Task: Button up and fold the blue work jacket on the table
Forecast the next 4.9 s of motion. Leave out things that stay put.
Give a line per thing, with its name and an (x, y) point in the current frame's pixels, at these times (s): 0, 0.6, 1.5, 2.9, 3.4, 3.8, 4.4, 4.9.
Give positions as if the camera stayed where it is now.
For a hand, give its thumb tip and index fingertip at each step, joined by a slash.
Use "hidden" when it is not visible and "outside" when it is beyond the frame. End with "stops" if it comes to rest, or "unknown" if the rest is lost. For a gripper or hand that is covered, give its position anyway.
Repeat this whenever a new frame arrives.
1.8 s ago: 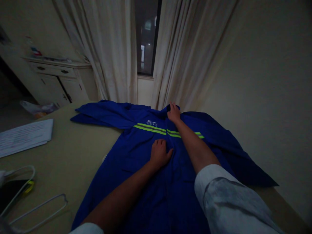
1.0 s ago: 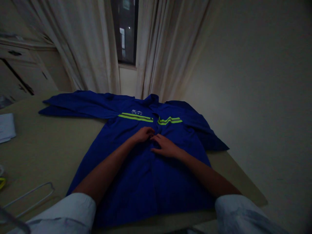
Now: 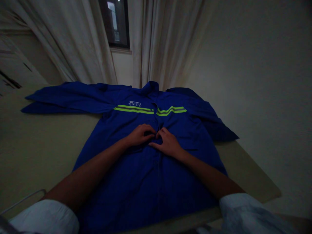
left hand: (154, 136)/(156, 135) (153, 132)/(153, 134) (154, 133)/(152, 135) (154, 133)/(155, 136) (153, 136)/(157, 130) (152, 132)/(153, 126) (154, 155)/(155, 156) (157, 155)/(155, 157)
right hand: (151, 143)/(156, 139) (154, 138)/(154, 136) (154, 137)/(154, 137) (156, 135)/(156, 137) (156, 140)/(157, 136) (155, 149)/(155, 145) (154, 166)/(155, 158) (154, 162)/(159, 160)

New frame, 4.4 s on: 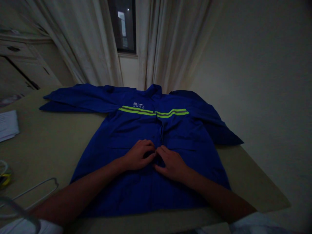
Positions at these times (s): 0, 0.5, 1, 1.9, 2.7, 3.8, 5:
left hand: (155, 154)/(156, 155) (157, 154)/(155, 156) (155, 148)/(153, 150) (156, 150)/(156, 151) (155, 151)/(155, 152) (153, 152)/(152, 137) (150, 128)/(148, 119)
right hand: (154, 165)/(155, 157) (154, 161)/(159, 159) (157, 157)/(157, 155) (155, 153)/(159, 156) (156, 153)/(157, 156) (181, 141)/(175, 141) (151, 171)/(155, 161)

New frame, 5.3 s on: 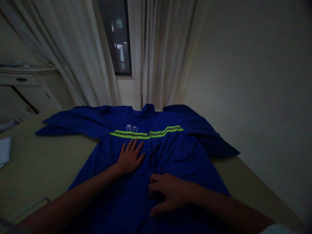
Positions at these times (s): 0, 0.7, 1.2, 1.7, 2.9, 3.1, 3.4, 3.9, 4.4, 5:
blue work jacket: (151, 159) (152, 155) (152, 159) (150, 157) (151, 148) stops
left hand: (144, 152)/(143, 141) (143, 114)/(142, 108) (134, 124)/(140, 122) (147, 137)/(149, 129) (151, 178)/(156, 167) (151, 176)/(155, 172) (152, 171)/(151, 173) stops
right hand: (151, 217)/(153, 197) (150, 116)/(154, 107) (157, 127)/(156, 122) (148, 146)/(147, 138) (166, 172)/(163, 169) (163, 171)/(162, 171) (158, 170)/(158, 169) (157, 172)/(155, 172) (156, 167)/(157, 167) (156, 172)/(155, 171)

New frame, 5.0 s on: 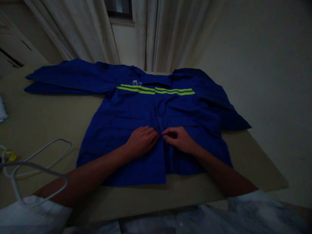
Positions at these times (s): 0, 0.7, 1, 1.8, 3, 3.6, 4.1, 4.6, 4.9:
left hand: (158, 137)/(155, 138) (157, 134)/(157, 138) (159, 135)/(156, 138) (159, 134)/(153, 135) (155, 140)/(157, 132) (157, 118)/(158, 119) stops
right hand: (163, 138)/(161, 137) (159, 137)/(160, 136) (159, 137)/(160, 136) (162, 137)/(158, 137) (154, 124)/(156, 123) (163, 121)/(162, 119) (162, 118)/(160, 118) stops

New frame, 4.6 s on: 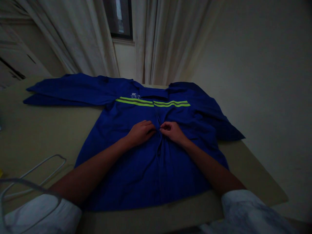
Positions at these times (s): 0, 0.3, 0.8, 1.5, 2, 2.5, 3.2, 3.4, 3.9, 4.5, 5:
left hand: (155, 132)/(154, 131) (154, 132)/(154, 132) (154, 131)/(153, 131) (155, 129)/(153, 132) (155, 129)/(154, 131) (155, 130)/(154, 131) (156, 126)/(154, 129) (155, 125)/(153, 129) (158, 125)/(153, 130) stops

